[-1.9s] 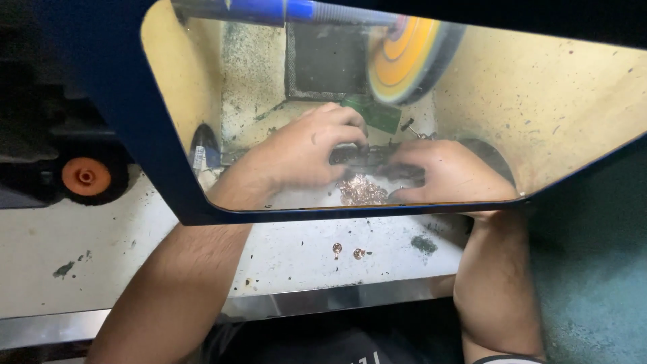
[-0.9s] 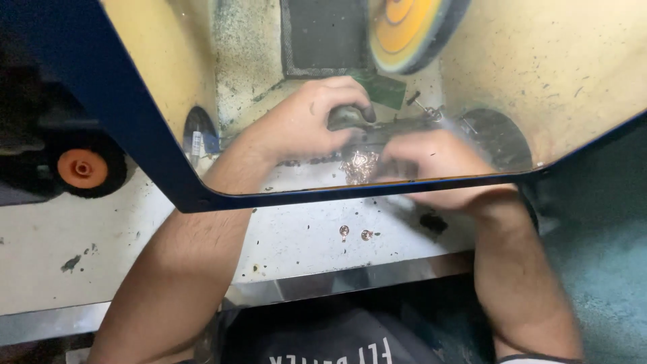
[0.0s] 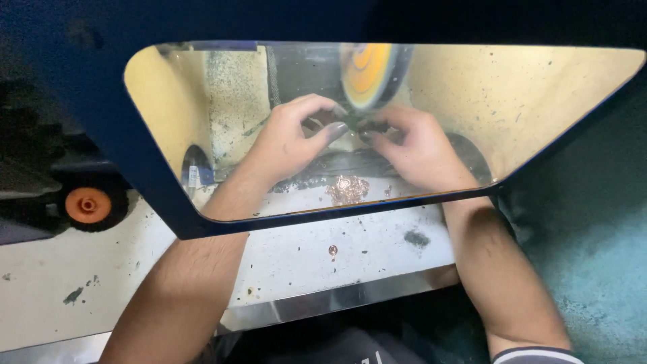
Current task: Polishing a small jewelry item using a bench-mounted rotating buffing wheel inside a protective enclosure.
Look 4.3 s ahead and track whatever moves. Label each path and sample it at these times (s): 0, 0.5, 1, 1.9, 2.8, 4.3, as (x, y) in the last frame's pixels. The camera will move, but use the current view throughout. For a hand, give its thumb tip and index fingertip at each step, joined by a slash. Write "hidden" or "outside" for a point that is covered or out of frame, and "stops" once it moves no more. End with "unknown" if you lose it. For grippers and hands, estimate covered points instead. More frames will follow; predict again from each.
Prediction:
small rose-gold jewelry piece: (357, 130) (346, 123) (322, 96) (316, 83) (344, 114) (358, 116)
green polishing compound bar: (354, 119) (348, 116) (343, 113) (342, 116) (322, 126) (322, 126)
left hand: (343, 126)/(346, 114) (334, 127)/(344, 107) (322, 106)/(318, 88) (314, 88)/(306, 72) (334, 118)/(341, 104) (355, 115)/(352, 107)
right hand: (363, 134)/(361, 126) (352, 128)/(352, 103) (377, 123)/(371, 98) (346, 132)/(362, 105) (341, 133)/(346, 112) (365, 118)/(363, 125)

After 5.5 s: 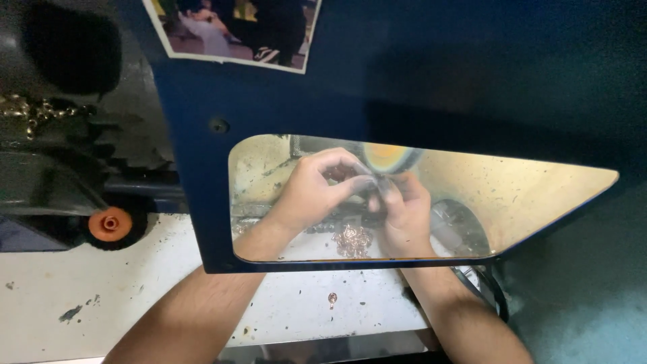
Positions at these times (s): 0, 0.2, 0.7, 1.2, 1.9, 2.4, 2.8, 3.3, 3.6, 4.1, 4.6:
small rose-gold jewelry piece: (375, 178) (372, 176) (368, 171) (372, 178) (365, 183) (370, 183) (374, 177) (370, 170) (368, 169) (364, 185) (368, 180)
left hand: (375, 181)/(371, 173) (371, 176)/(368, 167) (368, 172)/(364, 162) (365, 181)/(367, 170) (358, 177)/(361, 173) (364, 181)/(373, 173) (367, 175)/(370, 166) (361, 168)/(365, 161) (363, 168)/(368, 162) (364, 190)/(371, 174) (363, 184)/(364, 174)
right hand: (380, 182)/(378, 178) (374, 171)/(373, 164) (370, 175)/(370, 178) (371, 183)/(379, 182) (364, 190)/(374, 178) (362, 185)/(357, 180) (378, 175)/(371, 174) (372, 174)/(375, 175) (373, 173)/(373, 176) (365, 186)/(363, 196) (368, 189)/(364, 186)

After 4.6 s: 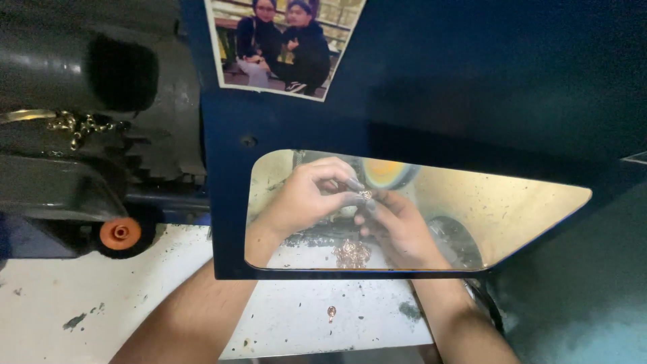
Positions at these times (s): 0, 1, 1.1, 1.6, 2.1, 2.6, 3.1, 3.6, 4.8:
right hand: (366, 203)/(362, 201) (367, 199)/(371, 206) (366, 199)/(365, 204) (367, 184)/(360, 188) (372, 194)/(370, 200) (374, 195)/(367, 196) (374, 189)/(361, 188) (378, 202)/(383, 192) (375, 210)/(384, 199)

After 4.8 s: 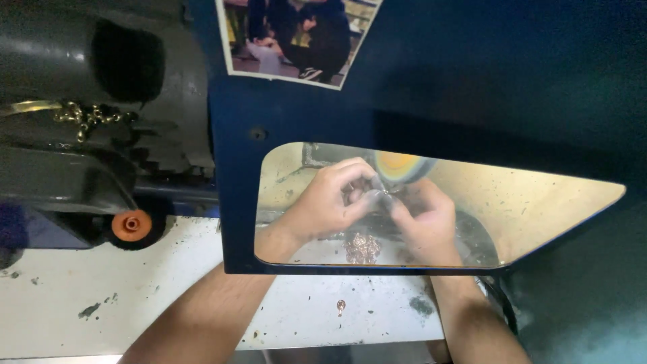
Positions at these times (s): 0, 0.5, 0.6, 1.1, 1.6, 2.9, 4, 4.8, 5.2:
small rose-gold jewelry piece: (386, 193) (381, 181) (379, 180) (385, 184) (385, 190) (386, 184) (390, 193) (385, 187) (381, 178)
left hand: (378, 192)/(383, 184) (375, 179)/(376, 173) (375, 180)/(376, 175) (378, 181)/(383, 173) (382, 190)/(382, 179) (383, 186)/(384, 186) (381, 197)/(382, 192) (375, 189)/(377, 183) (377, 176)/(381, 173)
right hand: (385, 203)/(395, 193) (383, 187)/(373, 181) (382, 187)/(375, 181) (384, 191)/(383, 190) (388, 198)/(389, 193) (397, 183)/(395, 171) (394, 204)/(395, 192) (385, 189)/(376, 186) (386, 185)/(373, 178)

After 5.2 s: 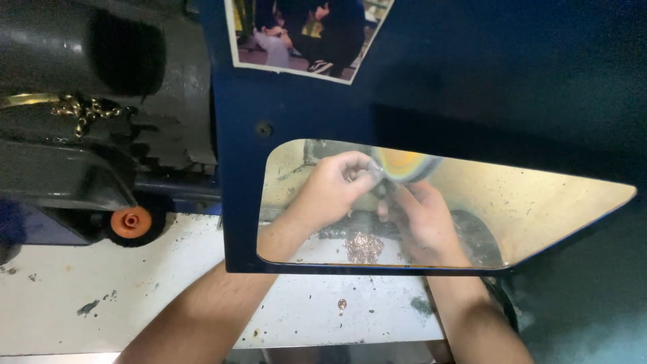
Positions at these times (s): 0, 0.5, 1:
left hand: (381, 173)/(385, 170) (377, 172)/(386, 168) (371, 180)/(379, 183)
right hand: (389, 183)/(376, 175) (387, 179)/(378, 183) (378, 185)/(375, 195)

